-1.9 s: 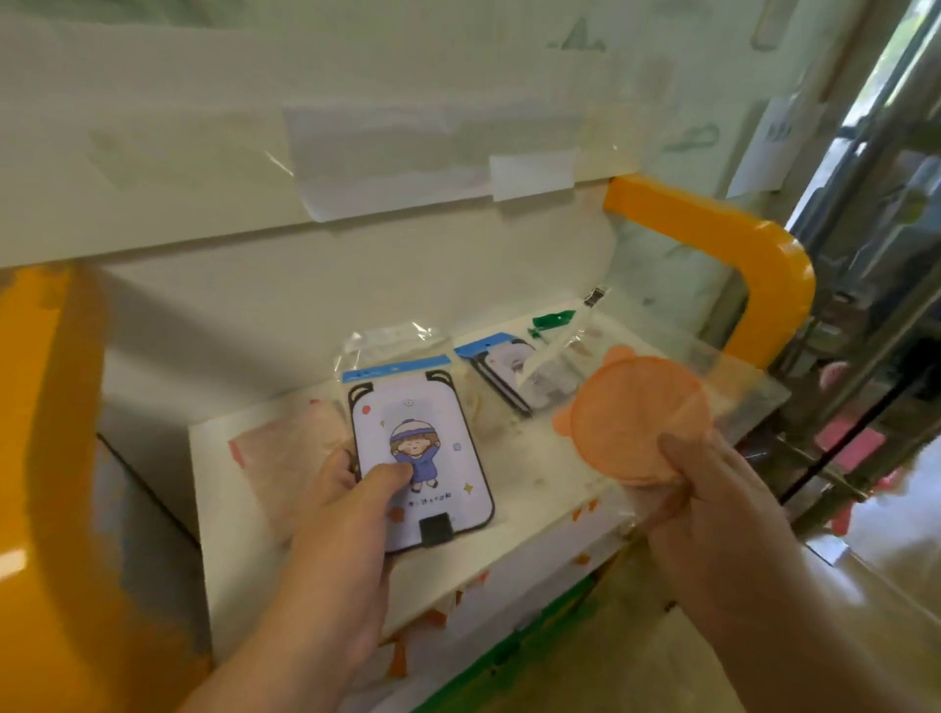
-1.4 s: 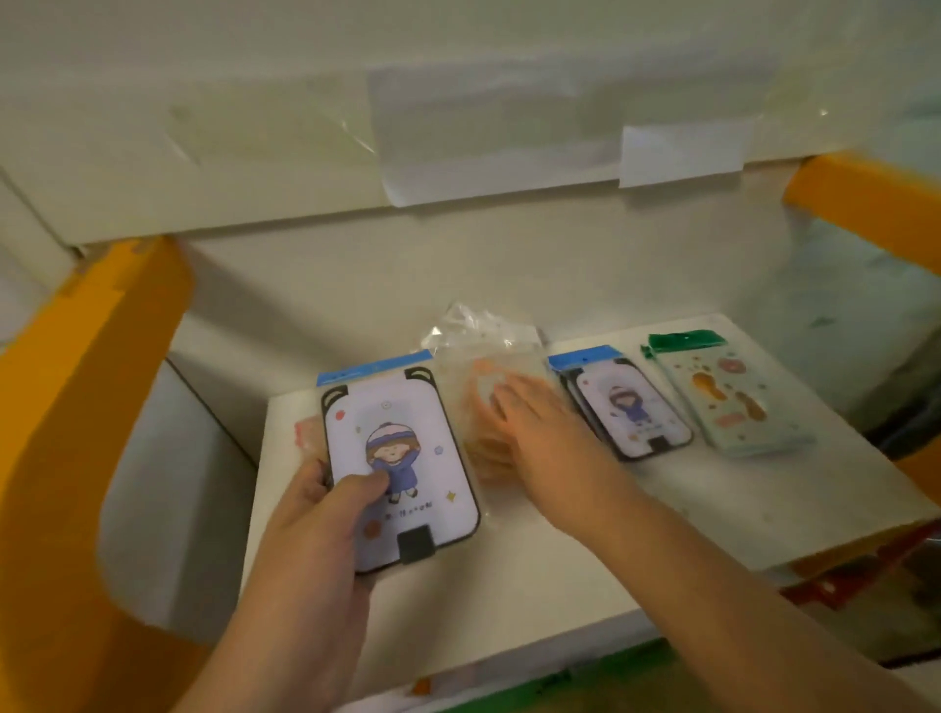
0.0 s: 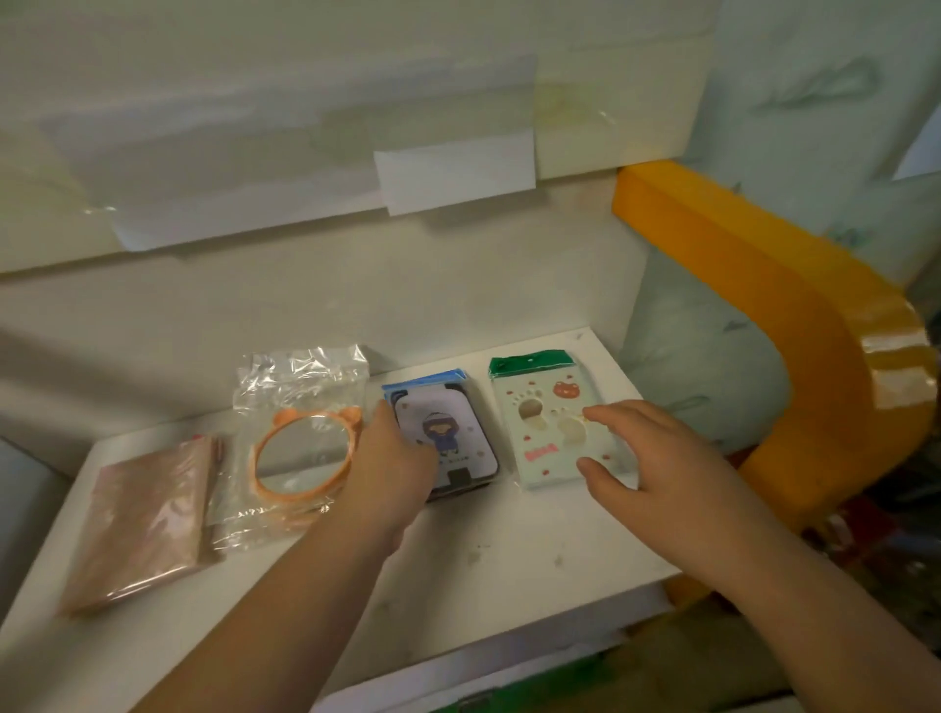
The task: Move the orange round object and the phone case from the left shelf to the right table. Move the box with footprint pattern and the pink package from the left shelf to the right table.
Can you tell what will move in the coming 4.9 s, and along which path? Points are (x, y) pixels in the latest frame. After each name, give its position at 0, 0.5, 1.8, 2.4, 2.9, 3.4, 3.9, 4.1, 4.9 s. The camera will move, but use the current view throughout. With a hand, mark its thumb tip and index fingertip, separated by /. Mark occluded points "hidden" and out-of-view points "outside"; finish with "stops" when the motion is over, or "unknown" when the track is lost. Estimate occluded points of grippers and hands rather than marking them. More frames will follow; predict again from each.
left hand: (421, 453)/(428, 413) (322, 455)/(290, 391) outside outside outside outside outside outside outside
right hand: (576, 457)/(578, 406) (477, 429)/(472, 380) outside outside outside outside outside outside outside

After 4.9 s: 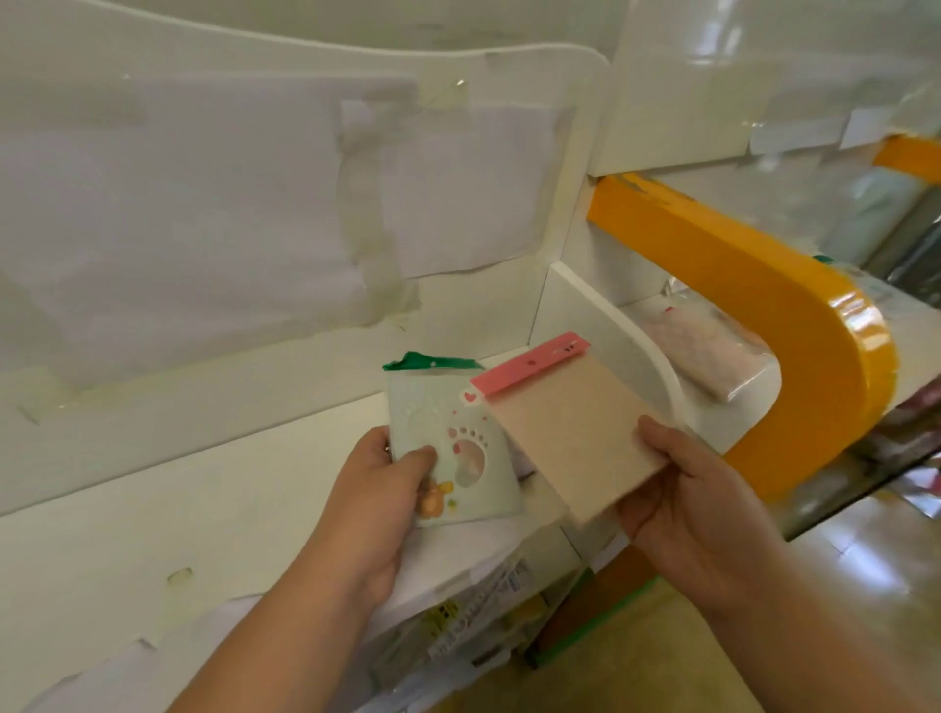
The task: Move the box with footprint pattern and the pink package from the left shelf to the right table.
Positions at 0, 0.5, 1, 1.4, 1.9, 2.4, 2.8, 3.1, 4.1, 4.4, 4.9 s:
pink quilted package: (573, 431) (826, 402) outside outside outside (763, 280) (676, 326) (705, 309) (685, 352) stops
green footprint-pattern box: (450, 441) (579, 391) (866, 406) (880, 431) (775, 357) (705, 327) (689, 338) (678, 343) (766, 308) (771, 310) (756, 286)
left hand: (430, 452)/(435, 439) (618, 410)/(629, 378) outside outside (908, 339)/(888, 309) (871, 287)/(857, 267) (877, 286)/(846, 261) (853, 291)/(835, 274) (885, 283)/(869, 274) (899, 269)/(871, 269) (907, 280)/(870, 249)
right hand: (640, 419)/(619, 398) outside/(906, 374) outside outside outside (827, 308)/(823, 263) (740, 381)/(694, 349) (785, 353)/(747, 328) outside outside (931, 275)/(908, 255)

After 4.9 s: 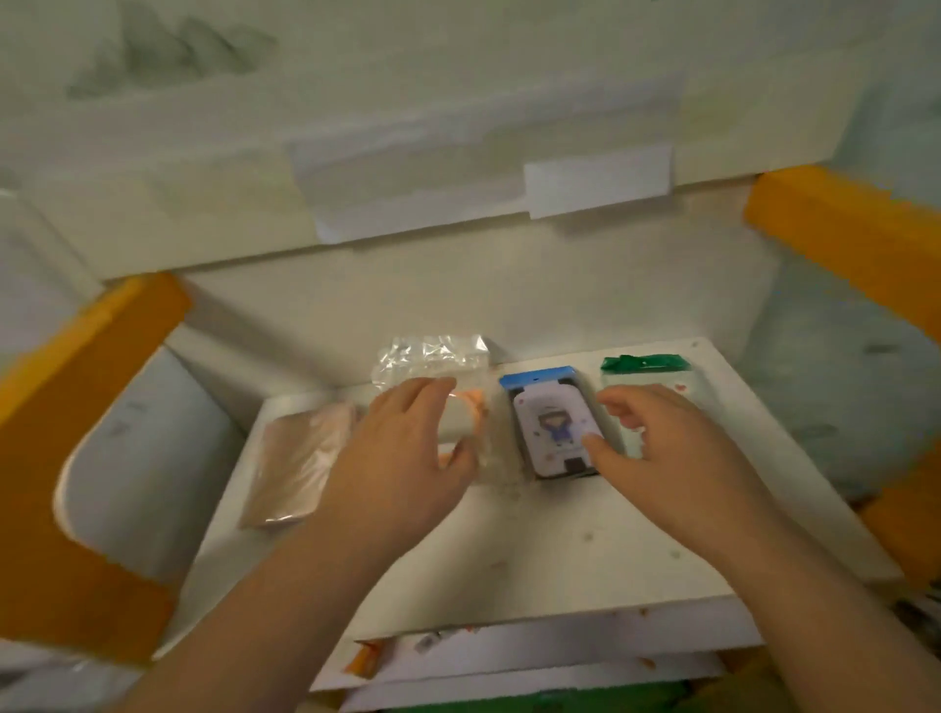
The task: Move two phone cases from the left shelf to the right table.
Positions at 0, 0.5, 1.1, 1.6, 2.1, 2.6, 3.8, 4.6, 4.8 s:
cartoon phone case: (70, 492) (70, 492) (70, 492) (70, 492) (70, 492) (70, 492) (49, 501) outside outside
cartoon phone case: (87, 494) (87, 494) (87, 494) (87, 494) (87, 476) (98, 474) (79, 488) outside outside
left hand: (468, 435)/(454, 378) (9, 503)/outside outside outside outside outside (22, 515)/(72, 441) outside outside
right hand: (587, 434)/(591, 391) (224, 478)/(234, 424) outside outside (48, 513)/(103, 474) (56, 499)/(113, 476) (76, 469)/(96, 468) outside outside

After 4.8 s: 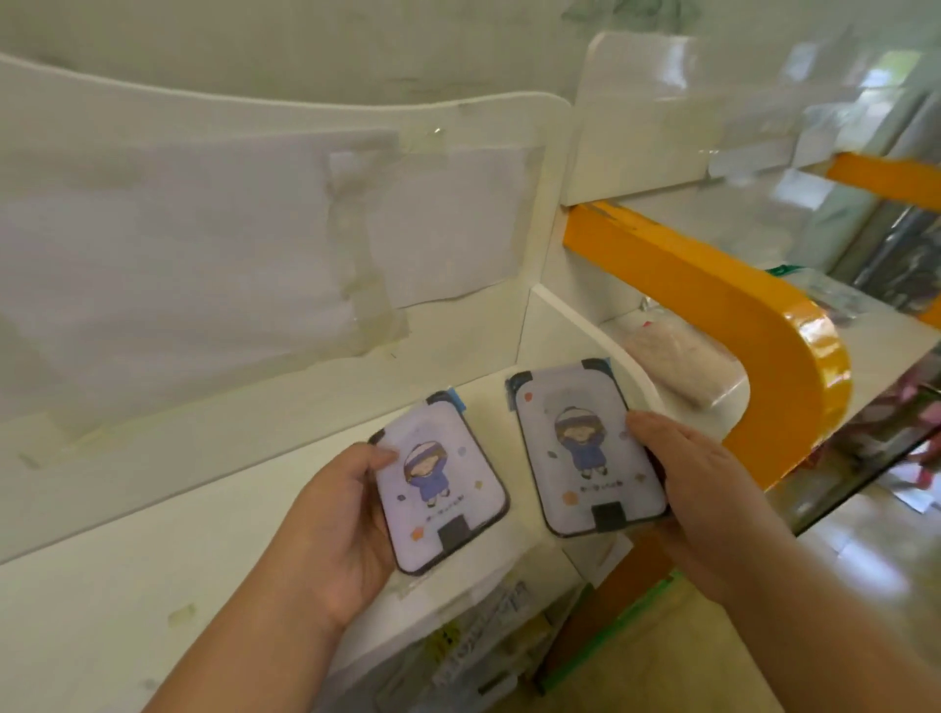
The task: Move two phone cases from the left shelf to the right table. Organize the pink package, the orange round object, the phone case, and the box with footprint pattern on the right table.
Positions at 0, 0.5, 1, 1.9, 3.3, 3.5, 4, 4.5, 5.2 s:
cartoon phone case: (437, 484) (578, 478) outside (891, 328) (828, 289) hidden hidden hidden hidden
cartoon phone case: (585, 447) (747, 461) outside outside (803, 290) (803, 293) (821, 287) stops
left hand: (400, 460)/(428, 441) (554, 444)/(581, 456) outside (881, 320)/(877, 297) (822, 290)/(802, 263) (818, 294)/(799, 265) (807, 307)/(774, 292) (738, 359)/(703, 367) (701, 360)/(678, 358)
right hand: (631, 414)/(598, 418) (821, 427)/(776, 421) outside outside (824, 272)/(816, 272) (825, 279)/(824, 280) (839, 276)/(823, 276) (750, 337)/(718, 336) (732, 342)/(704, 332)

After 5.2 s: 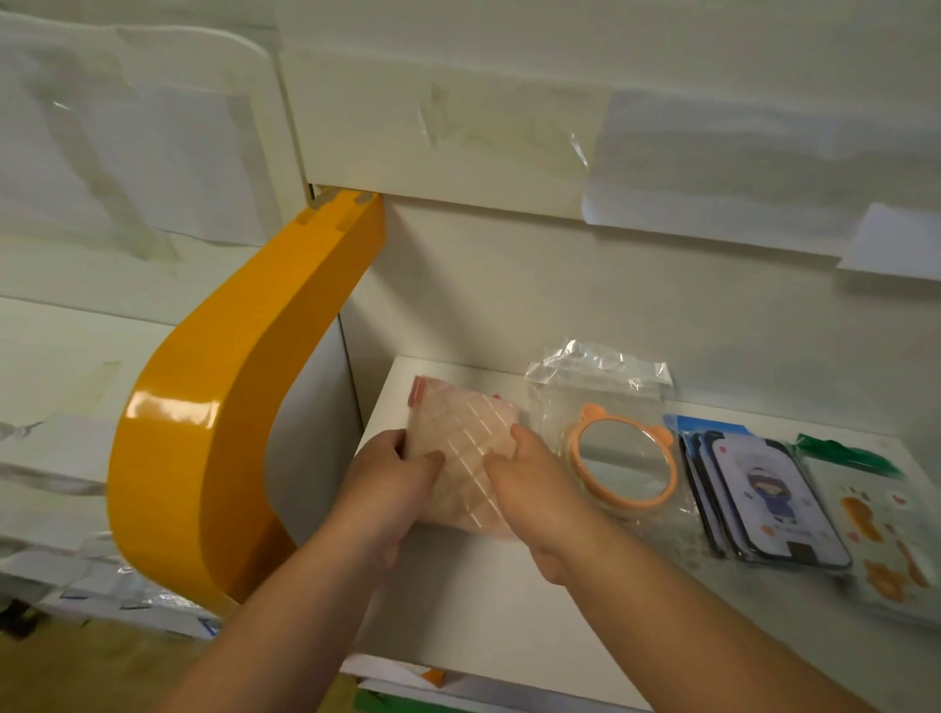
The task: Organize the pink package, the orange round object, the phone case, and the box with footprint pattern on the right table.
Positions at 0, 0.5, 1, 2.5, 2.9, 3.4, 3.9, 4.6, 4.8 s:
orange round mirror in clear bag: (622, 462) (622, 462) (622, 462) (623, 447) (626, 460) (633, 484) (639, 503) (637, 506) (639, 477)
pink quilted package: (462, 456) (460, 433) (464, 444) (443, 432) stops
stack of pink packages: hidden (460, 363) (465, 390) hidden hidden hidden hidden hidden hidden
left hand: (435, 453)/(432, 438) (447, 452)/(418, 376) (448, 450)/(417, 384) (604, 473)/(551, 418) (636, 480)/(571, 424) (609, 510)/(602, 429) (605, 524)/(602, 481) (625, 516)/(635, 489) (628, 510)/(623, 501)
right hand: (497, 461)/(475, 426) (500, 435)/(492, 418) (501, 462)/(497, 443) (622, 471)/(628, 448) (627, 490)/(646, 456) (631, 510)/(644, 479) (648, 525)/(661, 483) (651, 521)/(668, 494) (657, 511)/(662, 468)

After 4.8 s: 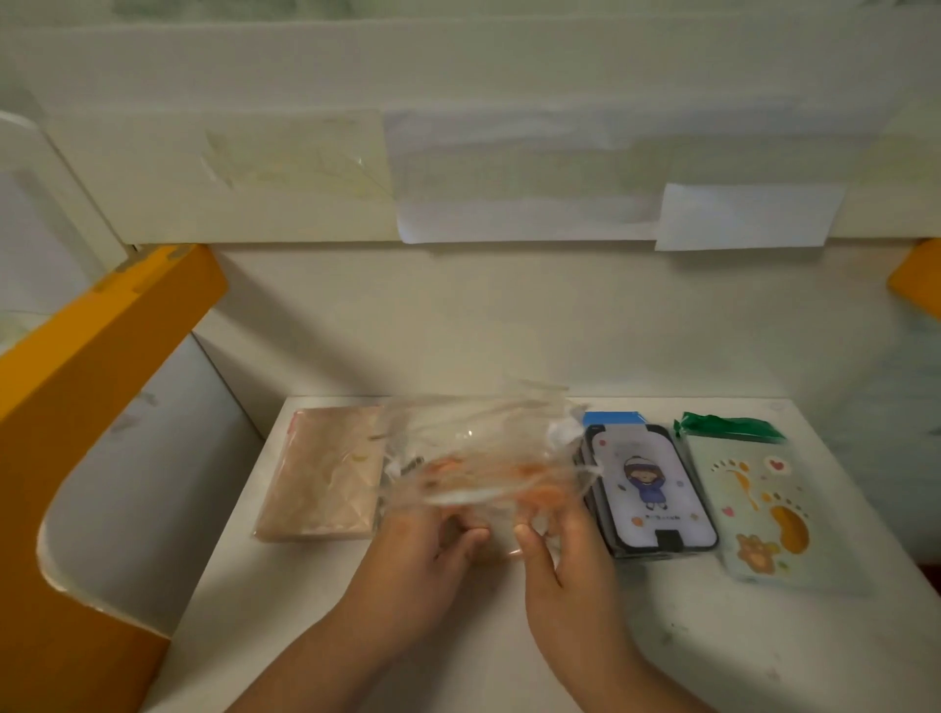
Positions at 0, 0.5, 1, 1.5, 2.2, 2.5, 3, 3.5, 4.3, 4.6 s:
orange round mirror in clear bag: (493, 492) (483, 468) (493, 473) (479, 472) stops
cartoon phone case: (648, 487) (648, 487) (648, 487) (650, 483) (652, 464) (662, 472) (672, 490) (671, 470) (639, 452) (635, 457)
stack of cartoon phone cases: hidden hidden hidden hidden hidden hidden (670, 446) (667, 415) hidden hidden
left hand: (487, 528)/(489, 518) (469, 471)/(437, 449) (485, 466)/(467, 427) (670, 521)/(655, 480) (662, 465)/(635, 462) (674, 470)/(643, 440) (650, 503)/(643, 426) (660, 479)/(653, 417) (615, 441)/(601, 414) (804, 530)/(791, 500)
right hand: (519, 524)/(512, 480) (500, 470)/(505, 477) (578, 460)/(595, 473) (666, 494)/(654, 460) (669, 488)/(646, 453) (666, 477)/(664, 415) (674, 498)/(686, 428) (672, 479)/(670, 424) (679, 447)/(681, 454) (801, 473)/(822, 427)

